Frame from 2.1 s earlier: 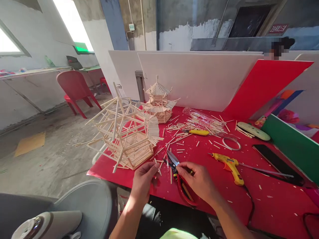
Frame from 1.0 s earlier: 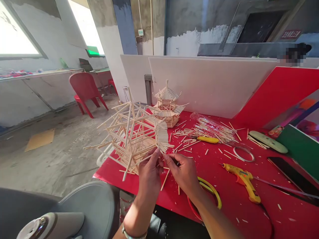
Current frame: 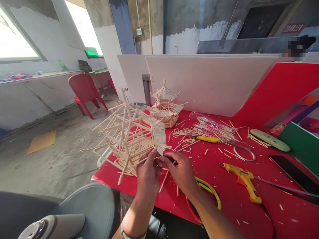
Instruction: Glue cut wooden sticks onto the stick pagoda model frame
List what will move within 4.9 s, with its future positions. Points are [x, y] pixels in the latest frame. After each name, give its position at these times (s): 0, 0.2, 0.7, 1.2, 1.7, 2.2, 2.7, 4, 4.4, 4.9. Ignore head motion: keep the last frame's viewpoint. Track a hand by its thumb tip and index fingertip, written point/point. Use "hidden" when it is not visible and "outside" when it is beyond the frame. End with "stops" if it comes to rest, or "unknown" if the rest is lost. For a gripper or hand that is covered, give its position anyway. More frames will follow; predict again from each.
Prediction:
short wooden stick: [159, 153] [159, 153] [159, 153] [159, 152] [159, 153] [158, 152] [158, 152] [167, 181] [185, 174] [178, 164]
scissors with red and yellow handles: [199, 193] [199, 193] [199, 193] [199, 193] [199, 193] [199, 193] [199, 193] [199, 193] [194, 191] [196, 151]
left hand: [158, 149]/[155, 152] [158, 149]/[156, 153] [158, 148]/[156, 154] [158, 148]/[156, 154] [157, 148]/[155, 154] [158, 148]/[155, 155] [157, 148]/[155, 155] [170, 180]/[166, 176] [189, 175]/[185, 171] [180, 169]/[178, 168]
right hand: [162, 157]/[161, 158] [162, 156]/[161, 158] [162, 157]/[161, 158] [162, 156]/[161, 158] [161, 158]/[161, 158] [160, 158]/[159, 160] [160, 156]/[159, 162] [171, 195]/[169, 197] [206, 191]/[203, 184] [201, 164]/[200, 149]

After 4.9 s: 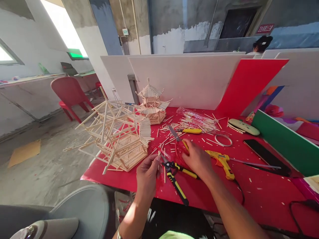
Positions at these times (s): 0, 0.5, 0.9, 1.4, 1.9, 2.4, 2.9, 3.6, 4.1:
short wooden stick: [159, 154] [155, 158] [151, 160] [163, 160] [167, 162] [168, 159] [169, 162] [161, 162] [160, 165]
black and yellow cutting pliers: [174, 172] [169, 170] [177, 171] [179, 183] [183, 178] [183, 173] [182, 174] [180, 176] [180, 186]
left hand: [161, 157]/[160, 158] [155, 162]/[155, 163] [151, 162]/[153, 165] [164, 162]/[163, 165] [169, 163]/[168, 169] [168, 163]/[168, 173] [171, 162]/[166, 174] [162, 162]/[159, 171] [162, 164]/[158, 176]
right hand: [183, 154]/[183, 141] [176, 196]/[180, 167] [197, 177]/[182, 183] [182, 202]/[173, 174] [189, 194]/[178, 163] [189, 193]/[176, 170] [188, 192]/[175, 168] [186, 194]/[172, 174] [189, 209]/[174, 193]

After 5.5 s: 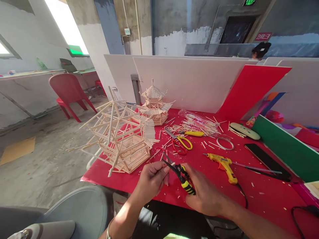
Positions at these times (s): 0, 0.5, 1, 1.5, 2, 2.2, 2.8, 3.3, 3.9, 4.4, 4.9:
short wooden stick: [170, 166] [166, 162] [162, 156] [151, 158] [146, 148] [145, 146] [146, 146] [147, 145] [147, 145] [148, 158] [165, 162]
black and yellow cutting pliers: [183, 177] [187, 184] [189, 170] [184, 163] stops
left hand: [169, 166]/[167, 182] [166, 163]/[167, 171] [164, 161]/[163, 165] [150, 155]/[148, 154] [143, 147]/[144, 154] [144, 144]/[144, 152] [145, 143]/[144, 151] [146, 143]/[144, 150] [145, 143]/[144, 150] [152, 159]/[152, 161] [167, 164]/[167, 165]
right hand: [190, 193]/[180, 172] [193, 200]/[180, 182] [189, 184]/[182, 175] [157, 165]/[158, 163] [150, 152]/[149, 153] [151, 151]/[150, 153] [151, 150]/[150, 152] [151, 151]/[150, 152] [152, 152]/[151, 152] [156, 165]/[154, 167] [188, 180]/[194, 164]

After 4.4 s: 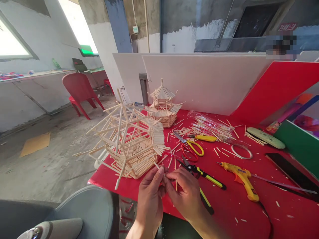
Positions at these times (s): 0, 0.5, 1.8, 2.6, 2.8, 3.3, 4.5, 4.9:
short wooden stick: [158, 167] [176, 173] [176, 181] [182, 182] [188, 188] [182, 178] [155, 156] [155, 153]
black and yellow cutting pliers: [200, 175] [200, 175] [197, 193] [200, 196] [202, 195] [206, 182] [201, 185] [201, 185]
left hand: [162, 169]/[162, 170] [179, 176]/[178, 176] [179, 184]/[181, 196] [187, 185]/[184, 202] [194, 193]/[192, 199] [184, 179]/[185, 183] [153, 156]/[153, 159] [154, 151]/[153, 158]
right hand: [167, 177]/[165, 179] [199, 191]/[206, 172] [202, 208]/[193, 179] [209, 213]/[196, 187] [210, 213]/[199, 183] [210, 197]/[200, 175] [160, 162]/[159, 165] [160, 160]/[158, 162]

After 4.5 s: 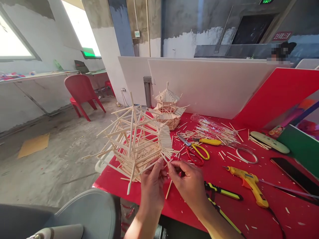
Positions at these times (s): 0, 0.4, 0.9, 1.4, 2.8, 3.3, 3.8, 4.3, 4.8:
left hand: [163, 160]/[163, 162] [165, 154]/[163, 161] [165, 152]/[163, 162] [164, 151]/[162, 162] [164, 153]/[163, 161] stops

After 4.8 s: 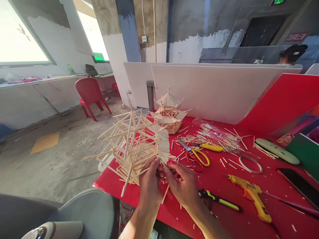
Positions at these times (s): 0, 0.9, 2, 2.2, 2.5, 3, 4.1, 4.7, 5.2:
short wooden stick: [161, 161] [163, 162] [162, 163] [162, 162] [162, 162] [163, 162] [163, 162] [168, 170] [184, 200]
left hand: [160, 159]/[159, 167] [160, 159]/[160, 166] [160, 159]/[160, 166] [160, 159]/[161, 166] [160, 159]/[160, 166] [160, 159]/[160, 166] [160, 159]/[160, 167] [167, 175]/[163, 171] [188, 202]/[178, 197]
right hand: [167, 168]/[165, 168] [169, 164]/[165, 165] [168, 164]/[164, 169] [168, 165]/[164, 169] [168, 164]/[164, 168] [168, 164]/[164, 169] [168, 164]/[164, 170] [177, 173]/[171, 175] [190, 201]/[185, 198]

